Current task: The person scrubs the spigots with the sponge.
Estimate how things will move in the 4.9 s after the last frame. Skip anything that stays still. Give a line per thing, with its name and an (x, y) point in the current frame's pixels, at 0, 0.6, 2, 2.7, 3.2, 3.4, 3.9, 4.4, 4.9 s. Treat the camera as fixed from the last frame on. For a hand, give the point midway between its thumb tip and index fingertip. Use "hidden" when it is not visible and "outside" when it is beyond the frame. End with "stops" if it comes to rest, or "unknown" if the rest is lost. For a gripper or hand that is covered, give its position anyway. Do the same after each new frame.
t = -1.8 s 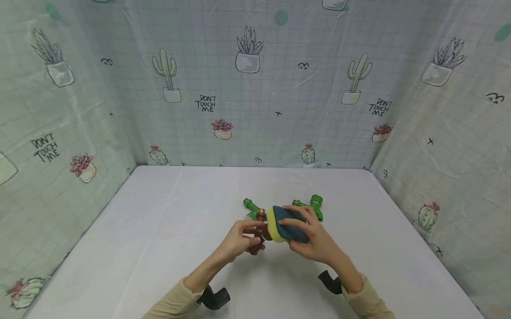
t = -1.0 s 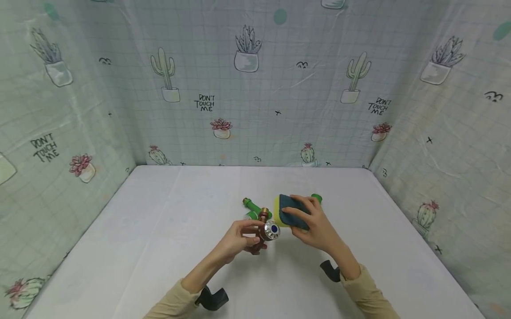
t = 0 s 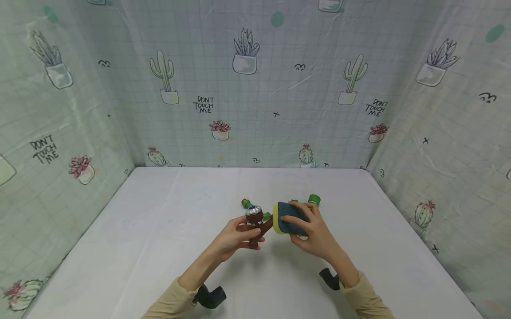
brown spigot: (257, 227) (255, 222) (256, 223) (268, 245) (267, 244) (269, 244) (270, 246) (270, 247) (266, 240)
left hand: (259, 224) (253, 219) (252, 217) (270, 246) (268, 246) (268, 246) (269, 247) (269, 250) (265, 243)

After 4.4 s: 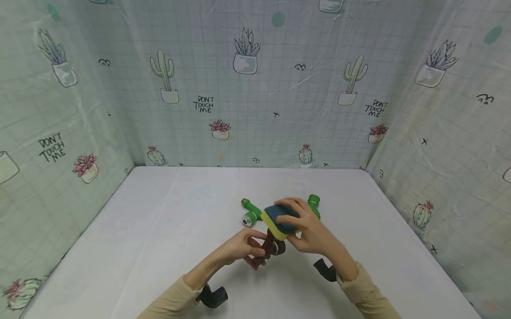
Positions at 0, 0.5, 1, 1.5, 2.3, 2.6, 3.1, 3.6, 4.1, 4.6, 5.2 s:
brown spigot: (270, 246) (266, 239) (267, 236) (261, 221) (248, 207) (248, 206) (251, 210) (252, 208) (251, 208) (255, 209) (249, 211)
yellow and blue sponge: (280, 221) (285, 212) (291, 212) (286, 220) (269, 228) (272, 222) (285, 221) (277, 222) (289, 220) (275, 224) (288, 226)
left hand: (269, 249) (265, 242) (265, 237) (261, 221) (252, 210) (252, 209) (247, 206) (251, 206) (244, 203) (248, 205) (250, 206)
right hand: (281, 228) (284, 220) (291, 220) (280, 230) (262, 236) (265, 230) (278, 231) (270, 234) (282, 230) (270, 235) (281, 235)

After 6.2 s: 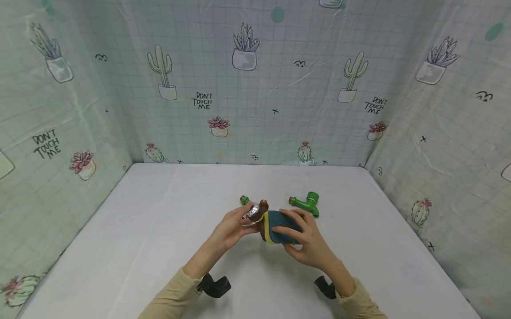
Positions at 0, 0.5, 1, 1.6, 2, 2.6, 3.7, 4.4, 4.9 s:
brown spigot: (258, 215) (258, 220) (258, 221) (258, 212) (259, 213) (261, 223) (234, 218) (208, 215) (209, 215)
yellow and blue sponge: (282, 228) (283, 228) (284, 216) (281, 224) (282, 228) (287, 218) (307, 219) (314, 219) (313, 221)
left hand: (251, 206) (250, 208) (250, 209) (245, 206) (243, 205) (256, 219) (223, 203) (206, 199) (209, 200)
right hand: (275, 237) (275, 237) (276, 222) (274, 233) (276, 238) (281, 229) (303, 227) (308, 227) (307, 227)

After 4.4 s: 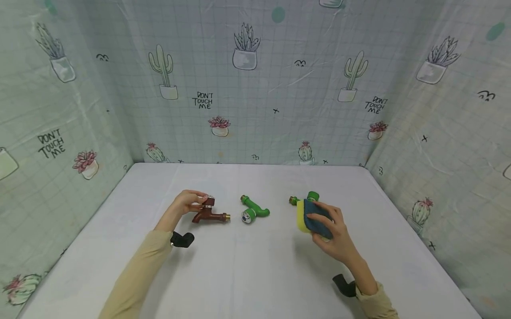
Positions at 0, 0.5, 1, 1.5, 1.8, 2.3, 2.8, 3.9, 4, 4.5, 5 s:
yellow and blue sponge: (314, 218) (313, 220) (312, 220) (312, 221) (314, 222) (314, 224) (311, 225) (291, 225) (286, 226) (287, 220) (287, 216)
green spigot: (254, 209) (254, 209) (254, 209) (254, 209) (254, 209) (254, 209) (253, 212) (262, 210) (261, 212) (261, 215) (251, 230)
right hand: (308, 226) (307, 227) (306, 227) (307, 228) (308, 229) (307, 231) (305, 231) (284, 233) (280, 234) (278, 226) (279, 224)

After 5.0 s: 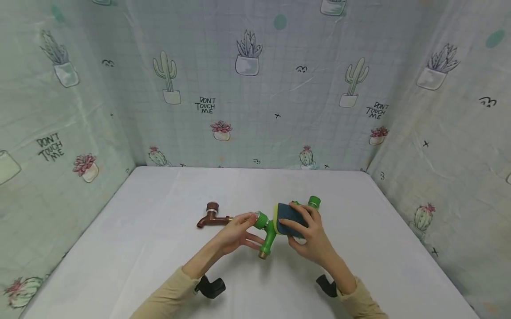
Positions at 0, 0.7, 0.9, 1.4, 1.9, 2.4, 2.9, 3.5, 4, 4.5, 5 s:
yellow and blue sponge: (290, 221) (282, 232) (288, 225) (278, 237) (277, 237) (291, 223) (277, 236) (295, 213) (284, 227) (294, 214) (287, 222)
green spigot: (268, 230) (262, 229) (266, 231) (261, 229) (260, 233) (266, 229) (262, 224) (268, 223) (266, 216) (266, 217) (267, 221)
right hand: (282, 228) (276, 245) (282, 239) (275, 244) (274, 247) (285, 231) (273, 246) (286, 225) (279, 238) (286, 224) (281, 230)

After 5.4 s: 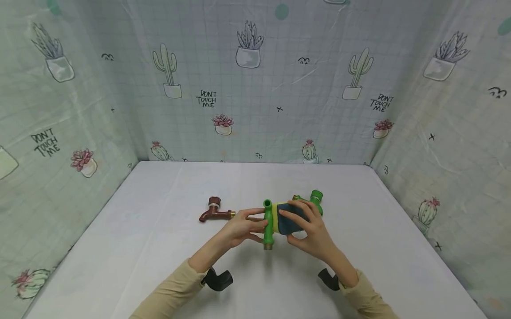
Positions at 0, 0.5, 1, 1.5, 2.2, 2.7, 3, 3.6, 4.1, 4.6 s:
yellow and blue sponge: (289, 218) (279, 226) (282, 219) (284, 218) (289, 217) (295, 215) (287, 222) (286, 222) (290, 212) (289, 219)
left hand: (267, 217) (263, 215) (265, 218) (263, 217) (261, 216) (261, 210) (259, 207) (261, 211) (264, 220) (261, 210)
right hand: (282, 222) (273, 230) (277, 223) (277, 223) (282, 220) (286, 219) (279, 228) (278, 226) (282, 215) (282, 225)

